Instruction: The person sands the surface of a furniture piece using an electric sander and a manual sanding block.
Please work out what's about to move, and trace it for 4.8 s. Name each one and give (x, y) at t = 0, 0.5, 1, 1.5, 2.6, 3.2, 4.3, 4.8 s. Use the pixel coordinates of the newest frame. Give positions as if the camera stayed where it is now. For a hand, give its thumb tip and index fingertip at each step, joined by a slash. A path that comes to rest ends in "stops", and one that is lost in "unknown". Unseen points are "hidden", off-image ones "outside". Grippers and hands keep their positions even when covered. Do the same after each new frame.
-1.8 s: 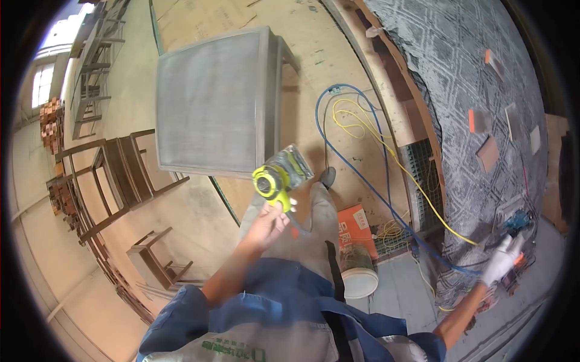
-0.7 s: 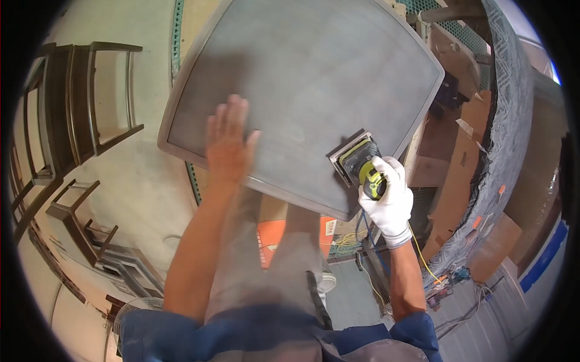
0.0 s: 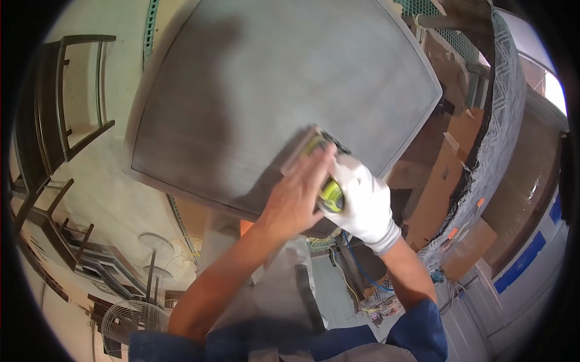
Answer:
yellow-green electric sander: (324, 170) (310, 149) (230, 98) (328, 163) (290, 182) (323, 217) (327, 216) (287, 201)
left hand: (329, 198)/(324, 150) (328, 165)/(307, 119) (243, 141)/(225, 94) (331, 168)/(331, 127) (275, 190)/(270, 167) (294, 226)/(313, 204) (329, 236)/(307, 213) (310, 222)/(266, 202)
right hand: (327, 195)/(331, 159) (317, 180)/(309, 139) (228, 126)/(227, 97) (319, 182)/(332, 138) (293, 198)/(277, 176) (323, 226)/(320, 207) (328, 226)/(315, 211) (297, 217)/(275, 201)

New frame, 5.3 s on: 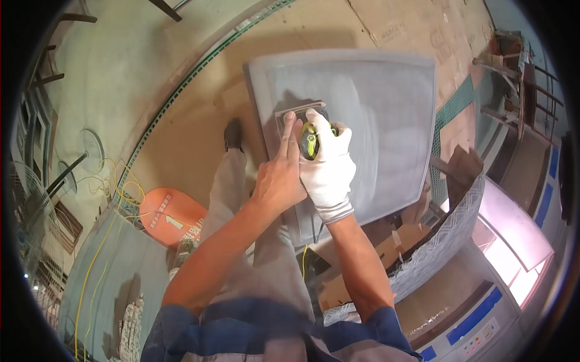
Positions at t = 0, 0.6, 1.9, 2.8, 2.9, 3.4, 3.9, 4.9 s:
yellow-green electric sander: (307, 133) (304, 119) (314, 113) (329, 91) (330, 101) (319, 163) (327, 145) (319, 143)
left hand: (308, 173)/(292, 122) (296, 165)/(294, 104) (316, 136)/(309, 105) (330, 115)/(318, 97) (332, 125)/(323, 104) (315, 177)/(315, 165) (342, 148)/(341, 142) (321, 154)/(321, 152)
right hand: (303, 150)/(313, 117) (303, 132)/(313, 100) (328, 125)/(310, 106) (343, 110)/(321, 88) (338, 120)/(320, 103) (327, 177)/(316, 165) (316, 151)/(325, 141) (308, 140)/(311, 147)

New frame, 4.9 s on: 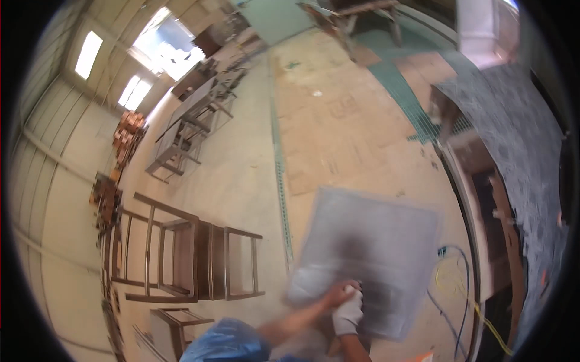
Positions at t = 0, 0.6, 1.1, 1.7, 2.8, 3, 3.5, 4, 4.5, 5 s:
yellow-green electric sander: (351, 288) (365, 277) (391, 308) (401, 298) (333, 256) (357, 265) (398, 277) (411, 271) (420, 257) (417, 242)
left hand: (355, 291)/(357, 289) (363, 270)/(363, 274) (390, 304)/(388, 306) (409, 298)/(408, 295) (334, 257)/(334, 256) (357, 266)/(357, 262) (395, 270)/(394, 272) (411, 256)/(408, 262) (420, 241)/(414, 249) (416, 230)/(411, 237)
right hand: (343, 294)/(354, 291) (354, 281)/(359, 280) (382, 312)/(387, 311) (392, 305)/(404, 299) (325, 263)/(331, 258) (351, 263)/(349, 261) (386, 282)/(392, 280) (403, 274)/(409, 273) (409, 257)/(415, 257) (412, 247)/(415, 245)

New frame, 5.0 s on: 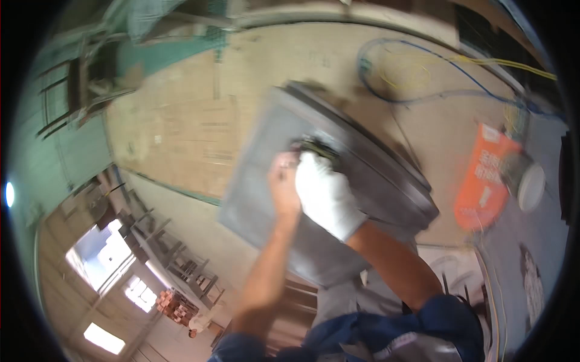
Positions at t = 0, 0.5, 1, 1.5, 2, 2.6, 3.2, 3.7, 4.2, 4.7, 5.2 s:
yellow-green electric sander: (312, 156) (307, 124) (291, 126) (278, 126) (256, 203) (261, 203) (261, 197) (294, 154) (301, 152) (286, 193) (355, 173)
left hand: (290, 156)/(301, 159) (299, 119)/(303, 124) (273, 128)/(282, 133) (258, 127)/(268, 135) (227, 218)/(237, 208) (260, 223)/(232, 222) (263, 222)/(235, 222) (302, 177)/(259, 172) (305, 179)/(263, 166) (284, 261)/(276, 254) (336, 289)/(338, 288)
right hand: (314, 169)/(314, 163) (302, 147)/(308, 124) (284, 151)/(289, 134) (273, 153)/(276, 138) (242, 221)/(242, 216) (247, 224)/(230, 223) (247, 225)/(227, 224) (280, 176)/(258, 167) (289, 175)/(262, 163) (281, 217)/(254, 207) (349, 198)/(340, 172)

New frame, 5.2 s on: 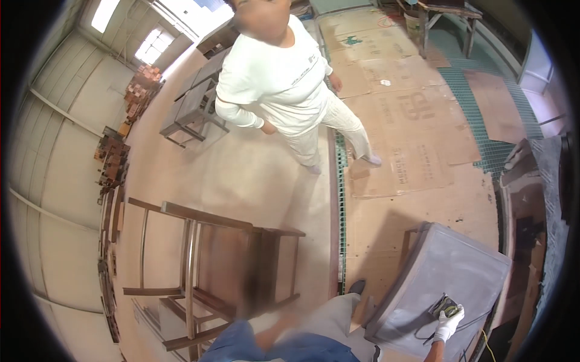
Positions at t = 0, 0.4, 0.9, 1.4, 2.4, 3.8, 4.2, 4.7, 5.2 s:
yellow-green electric sander: (446, 309) (451, 319) (449, 317) (450, 314) (459, 303) stops
left hand: (297, 321)/(293, 320) (332, 302)/(332, 298) (312, 314)/(309, 309) (313, 309)/(311, 309) (330, 294)/(328, 294) (347, 275)/(346, 271) (403, 290)/(401, 288) (422, 330)/(420, 327) (425, 291)/(423, 288)
right hand: (441, 315)/(463, 304) (444, 323)/(466, 316) (439, 318)/(460, 310) (431, 322)/(458, 314) (428, 324)/(451, 315) outside outside/(365, 361) (335, 351)/(334, 349) (253, 306)/(252, 304)

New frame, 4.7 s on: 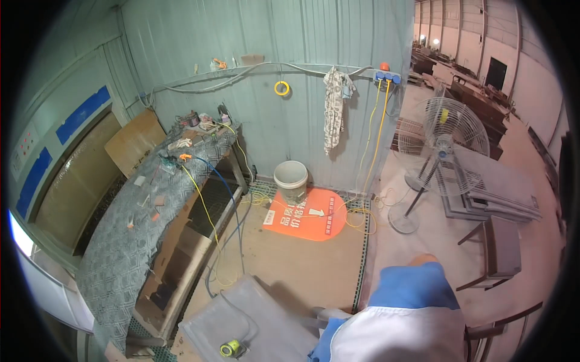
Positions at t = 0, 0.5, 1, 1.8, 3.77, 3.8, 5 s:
yellow-green electric sander: (232, 349) (232, 349) (232, 349) (232, 349) outside outside outside
left hand: (273, 325)/(275, 326) (265, 355)/(267, 355) outside outside outside outside outside
right hand: (358, 316)/(359, 316) (426, 356)/(428, 356) (381, 358)/(383, 357) (282, 345)/(275, 338) outside outside outside

